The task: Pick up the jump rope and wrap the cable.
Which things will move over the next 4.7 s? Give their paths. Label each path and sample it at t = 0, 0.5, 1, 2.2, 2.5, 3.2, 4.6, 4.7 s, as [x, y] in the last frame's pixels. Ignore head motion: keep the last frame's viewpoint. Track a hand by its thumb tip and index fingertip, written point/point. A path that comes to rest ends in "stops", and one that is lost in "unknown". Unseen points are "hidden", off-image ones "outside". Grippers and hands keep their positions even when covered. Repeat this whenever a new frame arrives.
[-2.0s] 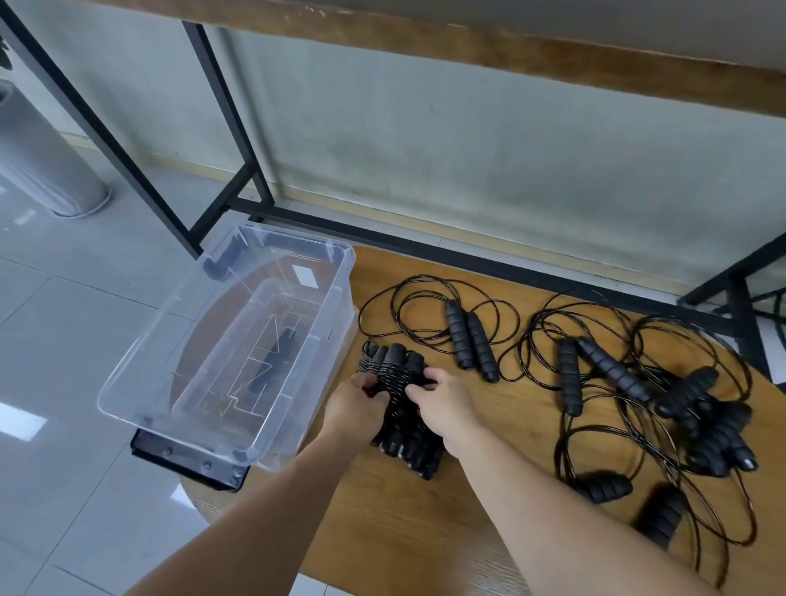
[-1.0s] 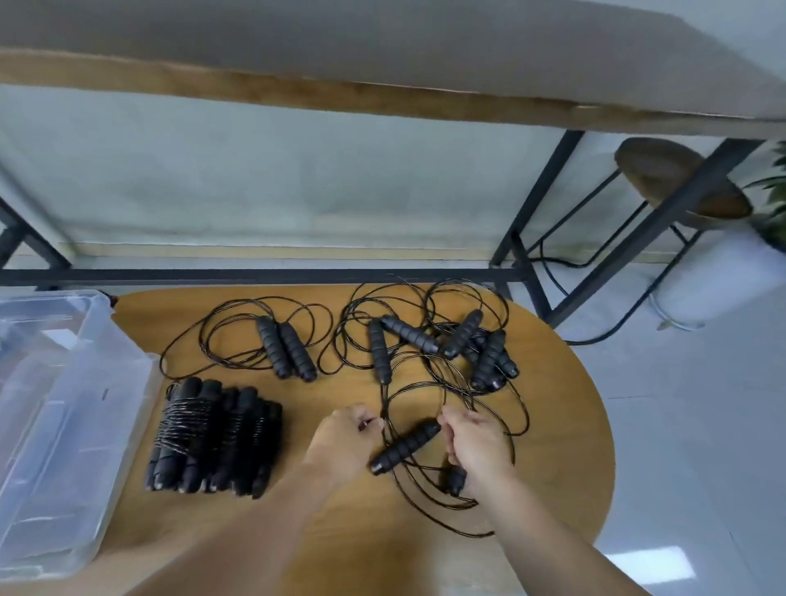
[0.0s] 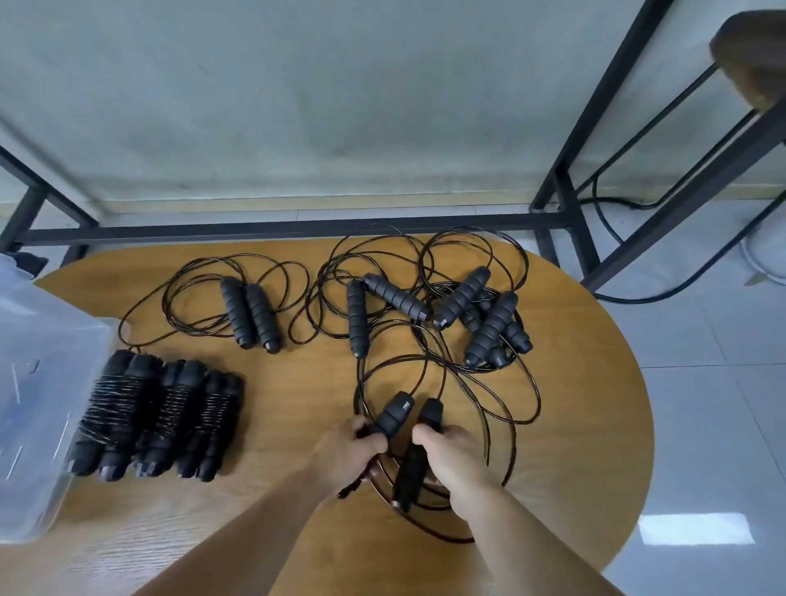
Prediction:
black jump rope with foam handles: [400, 446] [312, 463] [85, 484] hidden hidden hidden hidden hidden
left hand: [388, 446]/[382, 443] [312, 423]/[316, 448] [56, 423]/[166, 451] unknown
right hand: [416, 432]/[421, 441] [331, 455]/[337, 437] [153, 458]/[166, 419] outside outside outside unknown

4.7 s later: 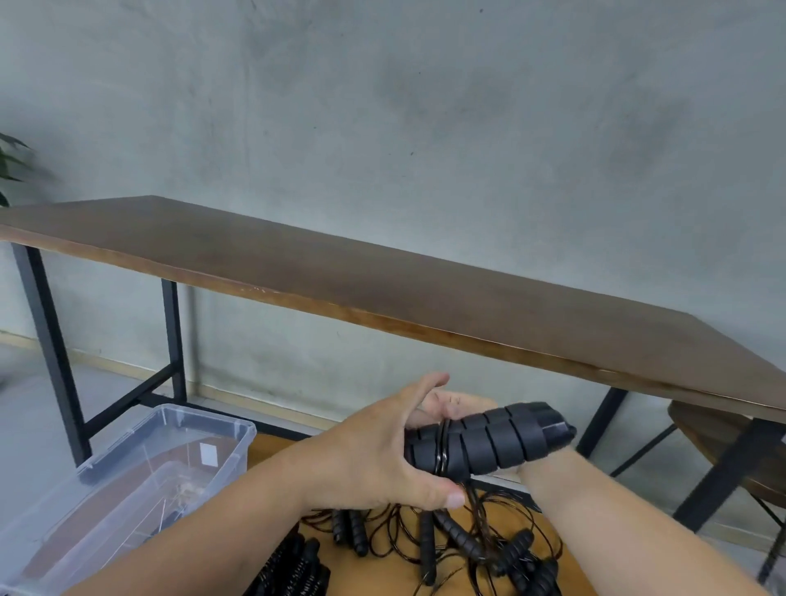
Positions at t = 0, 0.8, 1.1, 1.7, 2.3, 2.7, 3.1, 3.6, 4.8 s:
black jump rope with foam handles: [476, 442] [463, 443] [453, 437] [438, 441] [476, 484] [495, 468] [484, 445] [458, 422] [491, 485]
left hand: [461, 494]/[455, 369] [458, 487]/[450, 413] [435, 462]/[437, 432] [405, 457]/[414, 425] [440, 480]/[461, 450] [462, 473]/[483, 452] [474, 478]/[475, 397] [432, 442]/[449, 394] [460, 492]/[482, 457]

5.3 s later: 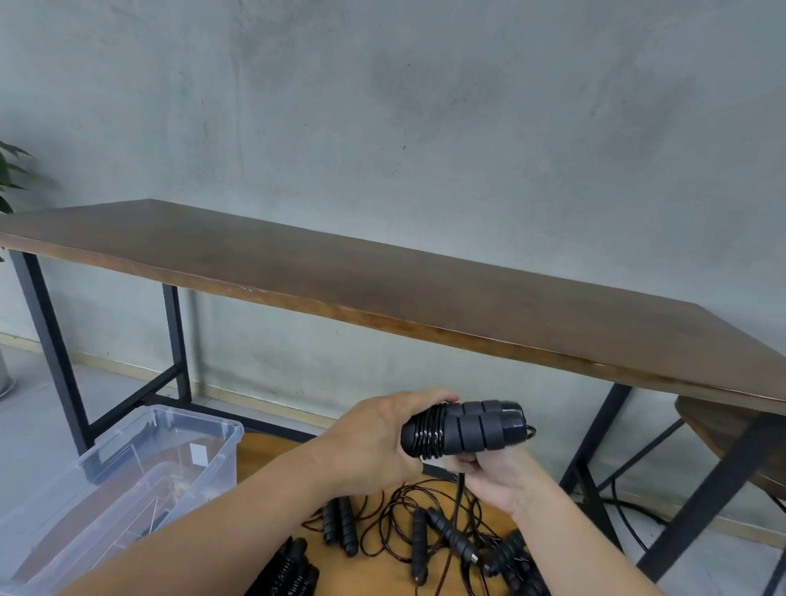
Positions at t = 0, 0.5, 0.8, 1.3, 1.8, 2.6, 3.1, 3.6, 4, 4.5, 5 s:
black jump rope with foam handles: [454, 430] [432, 408] [426, 417] [431, 449] [447, 460] [445, 428] [428, 408] [420, 421] [432, 446] [447, 456] [447, 458]
left hand: [421, 457]/[467, 388] [428, 427]/[432, 372] [400, 422]/[421, 375] [409, 447]/[441, 408] [413, 464]/[457, 429] [417, 450]/[463, 392] [402, 413]/[433, 360] [398, 419]/[432, 374] [411, 437]/[451, 393] [416, 460]/[465, 402] [414, 471]/[473, 401]
right hand: [436, 423]/[440, 424] [429, 435]/[404, 448] [413, 450]/[411, 479] [430, 442]/[436, 438] [443, 429]/[450, 422] [441, 426]/[430, 426] [422, 429]/[415, 464] [425, 438]/[425, 451] [435, 438]/[445, 429] [453, 426]/[458, 419] [451, 419]/[453, 428]

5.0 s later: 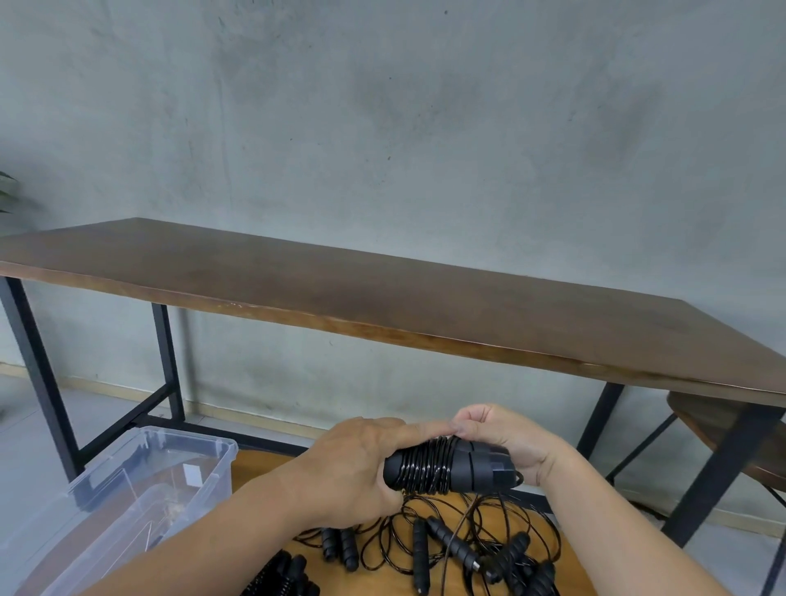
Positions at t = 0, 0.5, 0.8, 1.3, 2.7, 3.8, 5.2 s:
black jump rope with foam handles: [440, 467] [430, 428] [424, 421] [415, 426] [428, 449] [402, 436] [420, 455]
left hand: [407, 482]/[462, 409] [402, 455]/[444, 397] [400, 439]/[431, 382] [390, 423]/[420, 370] [397, 469]/[453, 399] [367, 439]/[384, 402] [391, 486]/[427, 440]
right hand: [442, 427]/[445, 436] [437, 434]/[424, 434] [438, 437]/[418, 450] [427, 446]/[431, 477] [437, 412]/[430, 421] [427, 470]/[430, 489] [440, 413]/[432, 427]

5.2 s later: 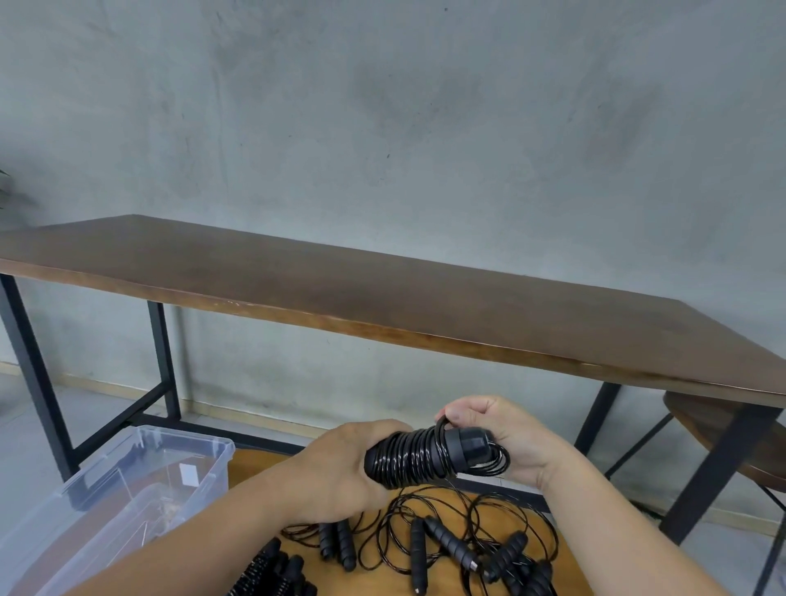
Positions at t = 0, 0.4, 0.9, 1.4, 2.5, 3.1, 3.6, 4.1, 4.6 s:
black jump rope with foam handles: [420, 456] [415, 431] [402, 423] [419, 430] [438, 465] [466, 470] [473, 480] [461, 483] [412, 467]
left hand: [391, 487]/[428, 441] [393, 485]/[409, 461] [385, 484]/[392, 461] [424, 473]/[430, 425] [461, 432]/[452, 442] [480, 430]/[476, 451] [485, 443]/[485, 460] [475, 449]/[470, 451] [428, 436]/[421, 437]
right hand: [441, 414]/[433, 428] [449, 411]/[439, 415] [443, 404]/[426, 420] [451, 416]/[427, 425] [474, 435]/[460, 451] [501, 427]/[495, 418] [506, 428]/[509, 427] [492, 437]/[490, 434] [443, 425]/[441, 419]

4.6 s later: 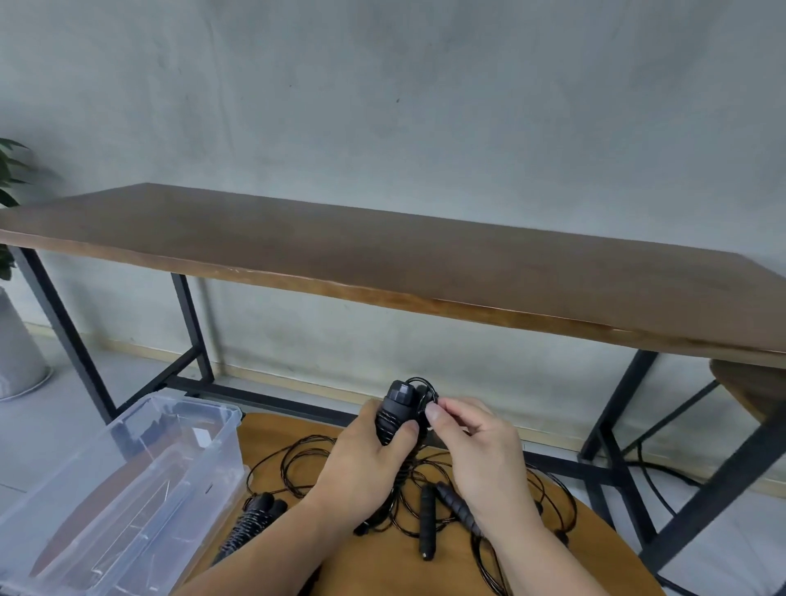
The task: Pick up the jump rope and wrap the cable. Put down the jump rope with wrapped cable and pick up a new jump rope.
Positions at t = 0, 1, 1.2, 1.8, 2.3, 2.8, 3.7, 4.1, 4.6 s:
black jump rope with foam handles: [393, 449] [375, 421] [375, 419] [387, 437] [393, 414] [398, 443] [312, 539] [333, 588] [331, 592]
left hand: [414, 415]/[407, 415] [390, 389]/[378, 400] [378, 374]/[382, 387] [395, 390]/[402, 395] [427, 407]/[404, 373] [409, 414]/[410, 399] [312, 503]/[316, 491] [318, 583]/[319, 559] [319, 595]/[319, 564]
right hand: [429, 403]/[426, 398] [411, 405]/[426, 404] [413, 411]/[431, 411] [422, 415]/[424, 422] [429, 390]/[412, 393] [419, 413]/[425, 415] [345, 511]/[342, 498] [352, 580]/[347, 569] [345, 592]/[356, 584]

